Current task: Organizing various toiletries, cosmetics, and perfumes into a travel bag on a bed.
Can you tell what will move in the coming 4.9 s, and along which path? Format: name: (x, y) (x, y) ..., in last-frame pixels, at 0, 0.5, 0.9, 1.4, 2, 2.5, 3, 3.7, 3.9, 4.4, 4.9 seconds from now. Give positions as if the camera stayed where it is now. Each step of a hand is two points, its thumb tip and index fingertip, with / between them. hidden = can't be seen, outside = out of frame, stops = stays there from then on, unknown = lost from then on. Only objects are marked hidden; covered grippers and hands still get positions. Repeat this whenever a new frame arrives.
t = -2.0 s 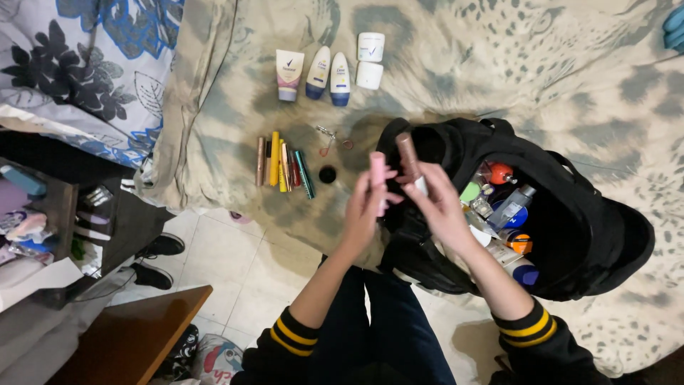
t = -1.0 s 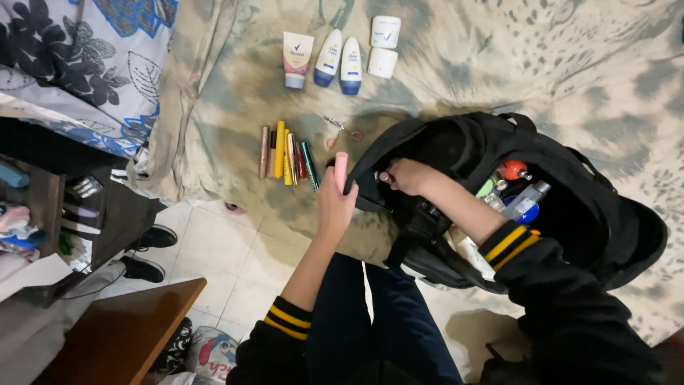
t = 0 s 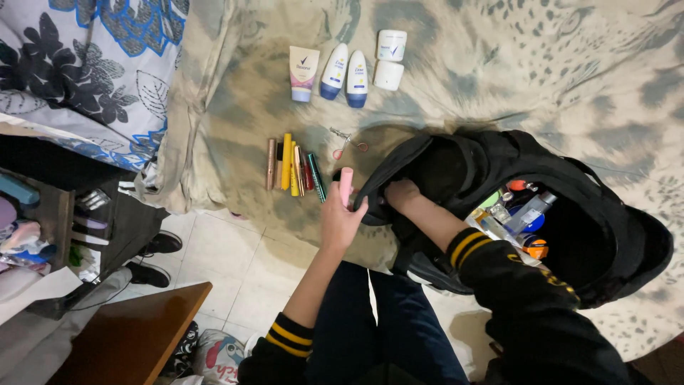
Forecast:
black travel bag: (520, 217) (521, 210) (534, 214) (522, 211) (508, 200) (516, 196) (507, 209) (501, 211) (502, 212) (500, 205) (502, 206)
pink mascara tube: (345, 185) (356, 189) (424, 178) (455, 173) (459, 156) (440, 174) hidden hidden hidden hidden hidden
left hand: (367, 198)/(350, 190) (383, 201)/(359, 191) (429, 194)/(423, 174) (372, 184)/(378, 163) (380, 167)/(379, 157) (381, 196)/(378, 191) (379, 206)/(373, 202) (378, 200)/(373, 203) (371, 190)/(372, 198) (369, 186)/(368, 193) (373, 199)/(375, 195)
right hand: (388, 195)/(389, 190) (413, 214)/(412, 214) (445, 170)/(428, 164) (459, 168)/(454, 167) (462, 169)/(459, 149) (444, 187)/(437, 169) (382, 184)/(384, 184) (373, 189)/(372, 177) (372, 197)/(372, 183) (383, 199)/(373, 189) (377, 199)/(377, 190)

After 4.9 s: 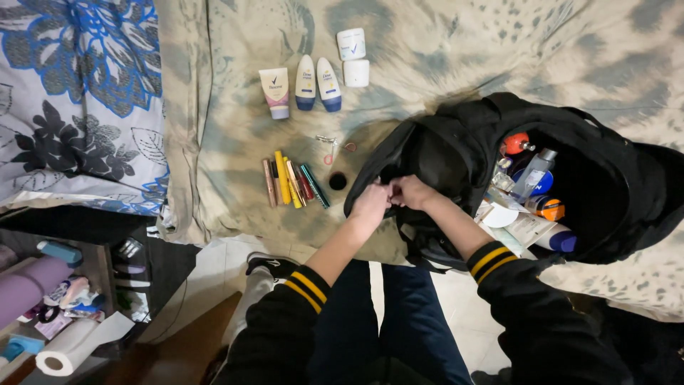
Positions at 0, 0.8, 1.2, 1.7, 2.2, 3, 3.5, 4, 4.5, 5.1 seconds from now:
black travel bag: (524, 184) (508, 183) (506, 180) (528, 180) (529, 185) (519, 183) (517, 184) (505, 182) (489, 189) (499, 189)
rose-gold slim tube: (268, 182) (268, 182) (270, 174) (391, 182) (389, 182) (387, 182) hidden hidden hidden hidden
left hand: (389, 201)/(390, 197) (318, 201)/(316, 189) (273, 178)/(263, 173) (392, 191)/(386, 176) (373, 183)/(373, 177) (375, 183)/(371, 180) (378, 182)/(373, 184) (402, 191)/(415, 180) (281, 187)/(267, 179) (277, 175)/(266, 164)
right hand: (393, 201)/(392, 192) (389, 201)/(383, 196) (388, 201)/(387, 195) (389, 196)/(382, 191) (386, 195)/(378, 183) (396, 214)/(384, 192) (396, 203)/(388, 178) (393, 204)/(388, 200) (389, 205)/(383, 180) (395, 207)/(387, 182)

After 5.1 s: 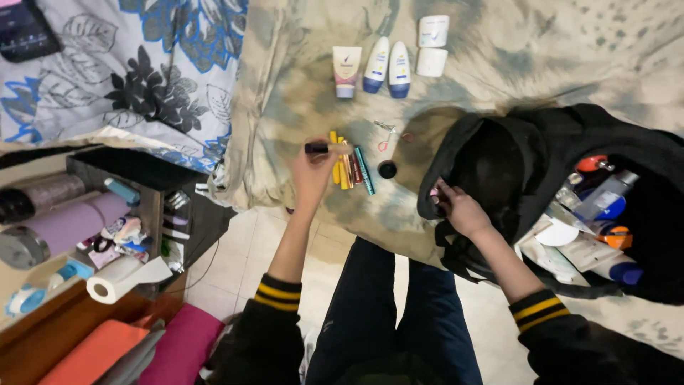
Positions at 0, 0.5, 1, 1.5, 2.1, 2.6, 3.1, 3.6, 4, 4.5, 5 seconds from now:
black travel bag: (566, 203) (580, 202) (575, 205) (572, 205) (559, 200) (547, 204) (565, 205) (574, 206) (570, 208) (568, 212) (551, 209)
black-capped beige makeup tube: (326, 149) (466, 167) (442, 171) hidden hidden hidden hidden hidden hidden hidden hidden
golden-yellow mascara tube: (335, 158) (335, 158) (335, 158) (335, 158) (335, 158) (332, 157) (351, 132) (457, 168) (436, 170) (441, 176) (441, 175)
left hand: (335, 152)/(326, 141) (471, 179)/(472, 162) (436, 163)/(436, 159) (433, 163)/(437, 168) (418, 179)/(430, 171) (335, 168)/(328, 162) (341, 155)/(339, 134) (445, 169)/(442, 168) (432, 164)/(430, 158) (431, 164)/(435, 156) (378, 174)/(381, 166)
right hand: (444, 206)/(440, 180) (445, 214)/(435, 198) (441, 212)/(432, 185) (444, 205)/(446, 173) (442, 207)/(440, 177) (443, 209)/(442, 175) (444, 212)/(443, 176) (440, 210)/(436, 185) (442, 212)/(439, 182) (438, 201)/(440, 171) (444, 203)/(445, 173)

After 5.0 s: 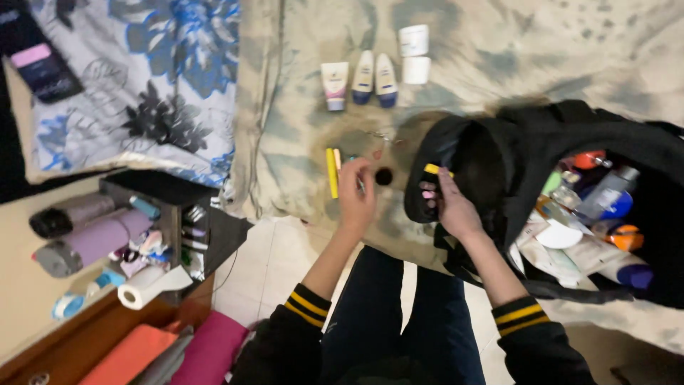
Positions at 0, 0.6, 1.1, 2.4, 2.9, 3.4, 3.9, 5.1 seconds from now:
black travel bag: (556, 201) (549, 200) (571, 199) (575, 209) (571, 206) (549, 206) (565, 206) (581, 217)
lemon-yellow mascara tube: (332, 173) (335, 172) (333, 125) (443, 168) (445, 176) stops
shiny gold makeup tube: (338, 160) (338, 160) (338, 160) (338, 160) (338, 160) (343, 176) (334, 158) hidden
left hand: (366, 172)/(367, 164) (339, 166)/(329, 159) (333, 129)/(316, 109) (427, 165)/(424, 163) (382, 163)/(384, 153) (342, 169)/(335, 164) (332, 155)/(320, 137) (436, 157)/(442, 149)

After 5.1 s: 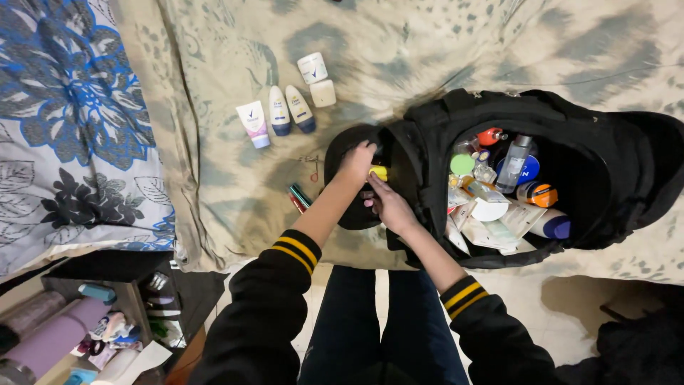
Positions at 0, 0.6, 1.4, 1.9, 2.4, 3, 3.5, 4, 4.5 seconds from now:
black travel bag: (502, 180) (506, 181) (475, 188) (490, 183) (511, 182) (510, 184) (508, 184) (480, 192) (476, 194)
teal mascara tube: (299, 196) (299, 196) (314, 211) (280, 196) (376, 170) (382, 159) (376, 165) (366, 175) (366, 175)
left hand: (369, 158)/(372, 149) (370, 200)/(380, 168) (302, 199)/(307, 187) (269, 201)/(262, 193) (362, 175)/(358, 171) (368, 164)/(367, 161) (369, 177)/(368, 168) (292, 202)/(283, 195) (303, 206)/(289, 192)

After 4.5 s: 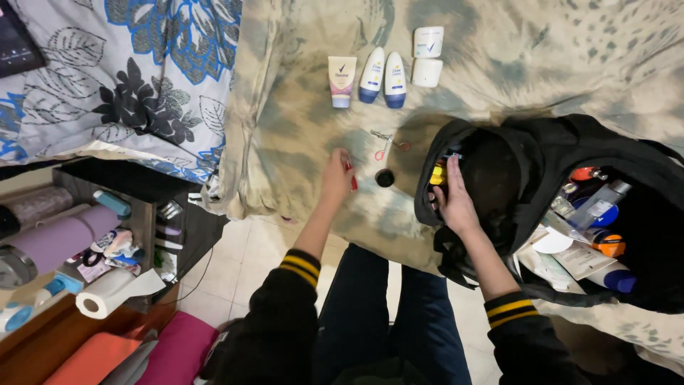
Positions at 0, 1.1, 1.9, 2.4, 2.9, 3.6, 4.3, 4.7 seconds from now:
black travel bag: (556, 209) (577, 211) (580, 211) (576, 216) (579, 215) (585, 214) stops
red lip tint tube: (351, 174) hidden (465, 148) stops
small black-capped bottle: (385, 178) (385, 178) (385, 178) (390, 182) (397, 167) hidden hidden hidden
left hand: (353, 170)/(343, 152) (467, 143)/(473, 142) (472, 174)/(482, 162) (395, 192)/(387, 169) (407, 180)/(394, 153) (459, 145)/(463, 135) (487, 170)/(493, 155) (383, 149)/(378, 131)
right hand: (434, 190)/(452, 156) (436, 194)/(444, 169) (441, 192)/(452, 166) (442, 195)/(453, 165) (445, 196)/(455, 166) (445, 197)/(452, 176) (446, 196)/(447, 176) (453, 193)/(454, 176)

